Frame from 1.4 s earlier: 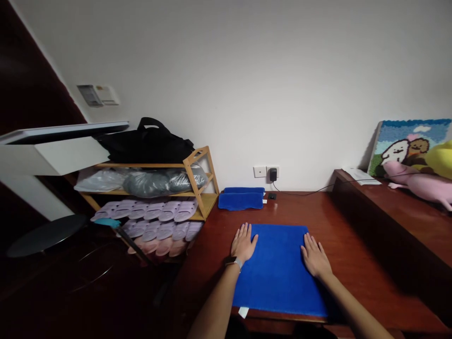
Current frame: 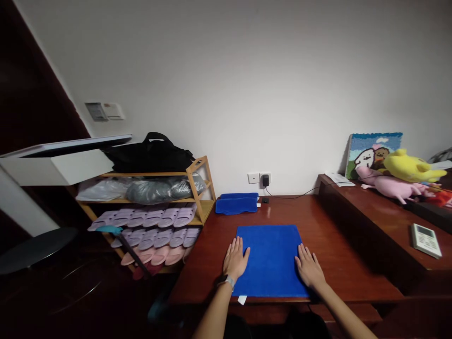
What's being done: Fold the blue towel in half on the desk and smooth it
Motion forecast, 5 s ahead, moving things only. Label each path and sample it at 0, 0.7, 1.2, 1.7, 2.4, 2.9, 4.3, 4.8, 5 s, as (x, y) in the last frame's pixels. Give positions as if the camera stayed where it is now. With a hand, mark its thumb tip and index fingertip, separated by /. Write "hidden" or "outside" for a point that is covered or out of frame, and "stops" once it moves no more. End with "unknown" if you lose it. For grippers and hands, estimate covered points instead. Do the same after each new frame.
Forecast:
left hand: (249, 247)/(241, 238) (295, 258)/(289, 245) (251, 263)/(243, 249) (250, 261)/(243, 249) (291, 267)/(284, 251) (247, 273)/(240, 255) (299, 256)/(293, 242) (252, 251)/(244, 240) (253, 252)/(244, 240)
right hand: (296, 257)/(300, 246) (297, 258)/(299, 246) (296, 257)/(300, 246) (303, 274)/(304, 259) (302, 272)/(302, 257) (303, 274)/(305, 259) (297, 256)/(298, 245) (297, 257)/(299, 245) (295, 252)/(297, 241)

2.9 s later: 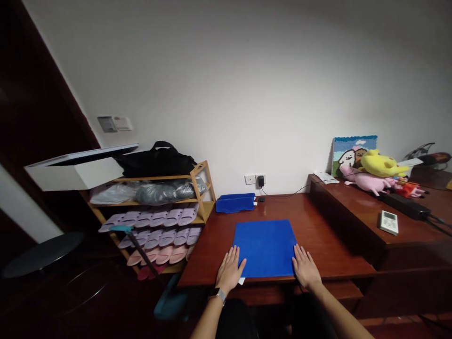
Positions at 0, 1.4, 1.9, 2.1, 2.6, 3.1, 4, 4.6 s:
left hand: (245, 259)/(239, 246) (289, 243)/(285, 233) (249, 242)/(242, 233) (250, 242)/(242, 233) (256, 238)/(248, 227) (267, 232)/(262, 224) (250, 231)/(244, 224) (277, 227)/(273, 220)
right hand: (293, 258)/(295, 246) (289, 245)/(290, 235) (288, 245)/(291, 236) (286, 241)/(289, 233) (284, 232)/(287, 225) (285, 232)/(288, 225) (283, 226)/(286, 220) (283, 225)/(286, 219)

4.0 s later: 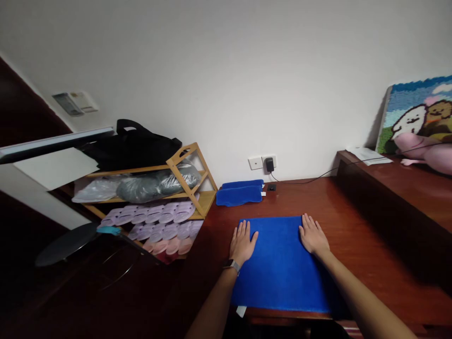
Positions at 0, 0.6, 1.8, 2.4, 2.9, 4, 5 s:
left hand: (255, 232)/(248, 222) (291, 229)/(286, 218) (251, 225)/(247, 217) (281, 239)/(276, 226) (252, 238)/(244, 227) (293, 247)/(287, 229) (253, 263)/(245, 247)
right hand: (300, 227)/(304, 216) (301, 226)/(303, 215) (300, 232)/(304, 221) (301, 232)/(304, 220) (300, 232)/(304, 221) (307, 250)/(308, 235) (307, 258)/(309, 241)

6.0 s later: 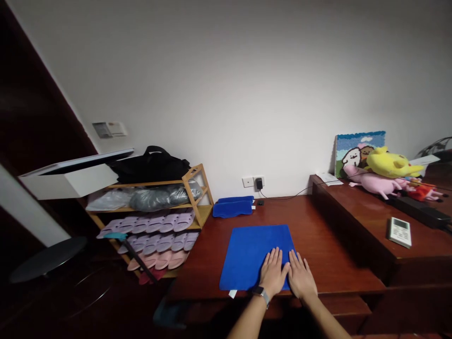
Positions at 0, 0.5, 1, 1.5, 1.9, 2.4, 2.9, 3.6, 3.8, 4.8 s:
left hand: (286, 265)/(283, 250) (239, 270)/(233, 256) (240, 270)/(233, 256) (240, 271)/(234, 256) (285, 251)/(281, 238) (245, 247)/(239, 238) (246, 248)/(240, 238) (282, 237)/(279, 227) (271, 236)/(268, 228) (220, 253)/(220, 246)
right hand: (288, 267)/(290, 253) (288, 267)/(291, 253) (288, 252)/(291, 242) (287, 252)/(290, 242) (287, 253)/(290, 242) (287, 253)/(290, 243) (282, 234)/(284, 226) stops

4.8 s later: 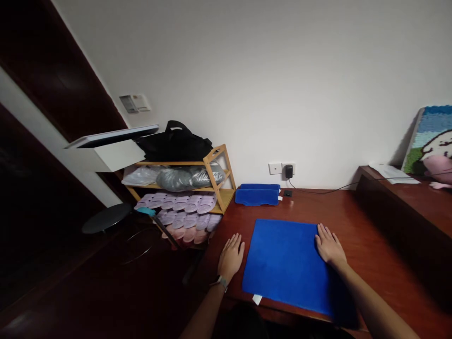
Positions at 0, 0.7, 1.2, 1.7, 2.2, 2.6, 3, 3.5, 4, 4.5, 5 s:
left hand: (243, 243)/(242, 235) (245, 238)/(247, 232) (273, 261)/(267, 244) (249, 262)/(251, 247) (248, 255)/(250, 244) (322, 281)/(316, 259) (255, 273)/(251, 253) (251, 272)/(250, 253) (329, 285)/(320, 261) (265, 268)/(257, 249) (264, 274)/(255, 253)
right hand: (316, 235)/(319, 225) (323, 258)/(325, 244) (323, 258)/(326, 244) (326, 260)/(328, 247) (327, 278)/(330, 260) (327, 278)/(329, 260) (327, 277)/(329, 259) (328, 293)/(331, 272) (329, 290)/(327, 269) (329, 289)/(328, 269) (331, 273)/(331, 257)

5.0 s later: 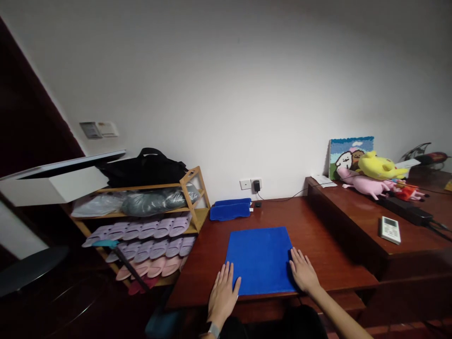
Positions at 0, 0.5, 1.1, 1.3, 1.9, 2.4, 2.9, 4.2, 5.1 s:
left hand: (240, 278)/(232, 263) (256, 266)/(250, 253) (246, 254)/(239, 246) (242, 255)/(234, 246) (252, 249)/(245, 240) (260, 241)/(254, 234) (247, 241)/(240, 233) (241, 237)/(236, 231) (237, 235)/(235, 231)

